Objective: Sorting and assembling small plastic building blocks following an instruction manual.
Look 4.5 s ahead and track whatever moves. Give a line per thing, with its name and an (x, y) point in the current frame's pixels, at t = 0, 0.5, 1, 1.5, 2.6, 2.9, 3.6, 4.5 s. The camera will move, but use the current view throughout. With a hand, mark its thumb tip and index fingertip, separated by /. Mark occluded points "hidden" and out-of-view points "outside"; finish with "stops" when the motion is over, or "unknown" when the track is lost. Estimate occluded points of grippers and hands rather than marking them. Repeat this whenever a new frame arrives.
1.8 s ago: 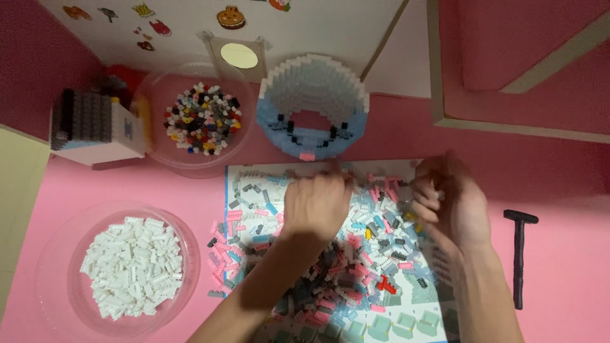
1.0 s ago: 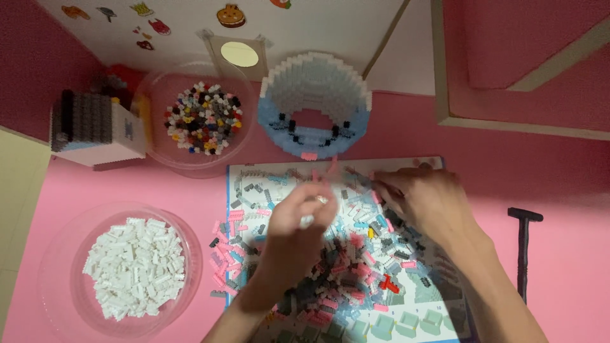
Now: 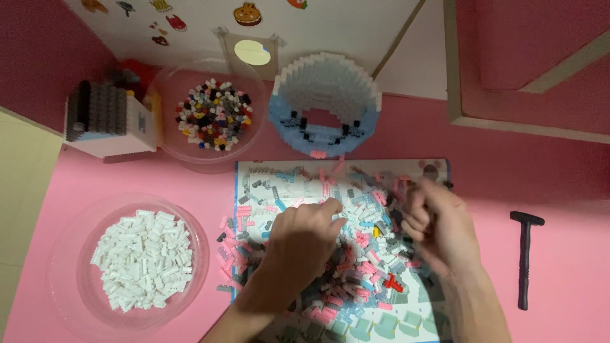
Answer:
handful of white blocks: hidden hidden hidden hidden (336, 207) (354, 205) (366, 210) (376, 208)
handful of white blocks: hidden (415, 222) hidden hidden (466, 204) (468, 212) hidden (446, 228)
left hand: (340, 213)/(329, 206) (338, 213)/(338, 205) (348, 207)/(343, 218) (358, 209)/(351, 206) (341, 193)/(345, 208) (356, 185)/(368, 197) (388, 195)/(389, 193) (356, 222)/(354, 215)
right hand: (419, 184)/(412, 206) (385, 222)/(385, 221) (388, 211)/(388, 218) (384, 214)/(386, 209) (489, 170)/(469, 196) (441, 196)/(430, 211) (394, 218)/(410, 220) (438, 238)/(430, 232)

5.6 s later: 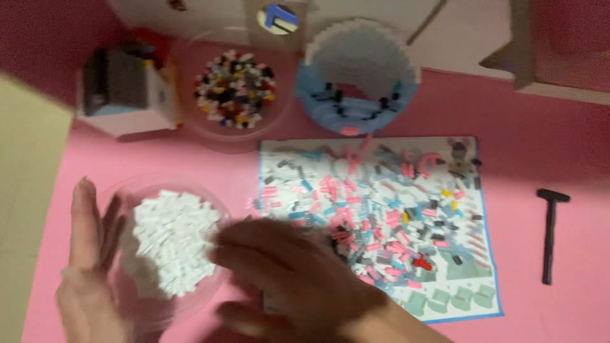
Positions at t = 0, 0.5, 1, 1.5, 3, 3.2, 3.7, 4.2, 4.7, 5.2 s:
handful of white blocks: hidden hidden hidden hidden (442, 202) (516, 207) (536, 207) (556, 206) (576, 206) hidden
left hand: (123, 256)/(100, 200) (387, 253)/(389, 233) (409, 247)/(412, 232) (408, 244)/(410, 234) (400, 189)/(387, 194) (407, 187)/(403, 186) (431, 175)/(428, 183) (421, 186)/(416, 195) (431, 186)/(409, 198) (434, 197)/(414, 217)
right hand: (233, 309)/(217, 249) (436, 260)/(442, 231) (436, 245)/(441, 221) (435, 235)/(440, 221) (448, 216)/(449, 208) (525, 217)/(508, 197) (497, 196)/(497, 188) (489, 201)/(499, 193) outside/(599, 200) (487, 223)/(492, 215)

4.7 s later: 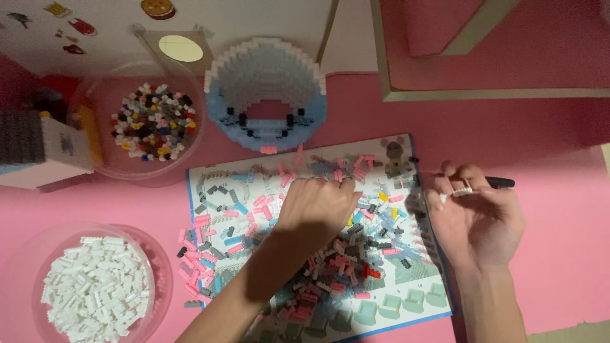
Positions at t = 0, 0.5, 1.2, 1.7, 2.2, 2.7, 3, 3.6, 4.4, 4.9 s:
handful of white blocks: hidden hidden hidden (290, 188) hidden hidden hidden hidden (309, 196) hidden
handful of white blocks: (459, 192) hidden hidden (453, 197) (441, 199) (430, 201) (428, 209) (428, 207) (427, 204) hidden
left hand: (346, 190)/(328, 205) (346, 202)/(328, 226) (330, 202)/(329, 207) (284, 167)/(300, 171) (325, 203)/(326, 198) (340, 197)/(342, 199) (337, 178)/(340, 182) (331, 193)/(329, 187) (315, 176)/(325, 181) (344, 199)/(335, 215)
right hand: (487, 183)/(475, 185) (400, 218)/(408, 208) (381, 219)/(395, 213) (462, 195)/(461, 196) (383, 221)/(376, 207) (440, 181)/(434, 191) (386, 210)/(382, 210) (373, 207)/(375, 196) (433, 180)/(417, 193) (391, 207)/(390, 203)

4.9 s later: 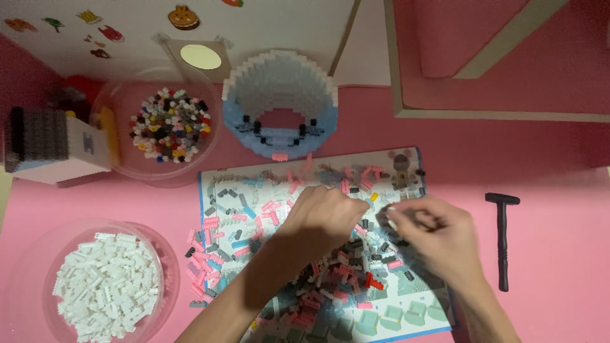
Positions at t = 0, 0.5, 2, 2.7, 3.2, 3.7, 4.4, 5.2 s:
handful of white blocks: hidden hidden (442, 226) (390, 276) (378, 265) (373, 272) (367, 281) hidden
left hand: (354, 207)/(344, 222) (350, 210)/(349, 222) (332, 201)/(344, 213) (227, 252)/(259, 237) (282, 300)/(287, 284) (290, 289)/(282, 275) (282, 283)/(286, 277) (205, 255)/(204, 260)
right hand: (400, 217)/(400, 212) (446, 239)/(442, 250) (440, 241)/(431, 228) (359, 273)/(357, 272) (342, 255)/(341, 245) (311, 292)/(310, 269) (340, 277)/(336, 269) (281, 290)/(280, 282)

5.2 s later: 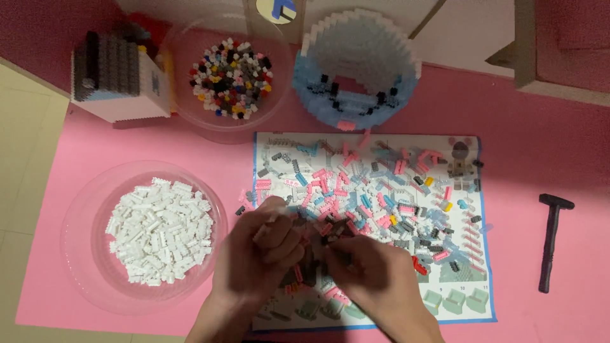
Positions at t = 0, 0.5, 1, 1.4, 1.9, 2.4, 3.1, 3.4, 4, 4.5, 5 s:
handful of white blocks: hidden hidden hidden hidden (276, 205) (282, 204) (289, 202) (293, 201) (290, 217) (294, 212) (298, 207)
handful of white blocks: hidden hidden hidden (400, 193) (406, 185) (406, 184) (405, 182) (405, 182) hidden hidden (425, 172)
left hand: (271, 213)/(272, 218) (261, 215)/(282, 220) (302, 205)/(300, 198) (312, 196)/(305, 193) (279, 192)/(291, 198) (312, 188)/(312, 204) (317, 199)/(306, 193) (324, 195)/(317, 195) (295, 192)/(301, 222) (271, 190)/(297, 197) (293, 183)/(317, 182)
right hand: (336, 262)/(334, 253) (388, 198)/(388, 231) (335, 204)/(326, 191) (413, 159)/(397, 174) (415, 143)/(402, 164) (345, 190)/(343, 172) (342, 190)/(346, 175) (418, 149)/(408, 165) (348, 165)/(369, 166) (348, 174)/(365, 175) (431, 149)/(426, 159)

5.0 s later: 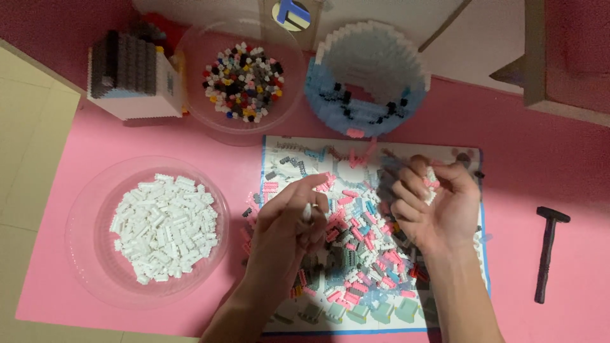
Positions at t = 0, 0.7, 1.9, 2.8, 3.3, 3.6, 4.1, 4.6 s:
small pink block: (428, 183) hidden hidden hidden hidden (190, 239) stops
left hand: (304, 189)/(326, 188) (326, 202)/(315, 210) (330, 218)/(317, 223) (76, 230)/(108, 223) (198, 263)/(195, 268) (339, 219)/(325, 208) (340, 233)/(335, 222) (315, 230)/(336, 228)
right hand: (438, 163)/(432, 172) (384, 205)/(383, 192) (380, 201)/(380, 180) (125, 287)/(77, 229) (268, 217)/(265, 209) (379, 209)/(370, 186) (380, 214)/(372, 188) (375, 208)/(358, 187)

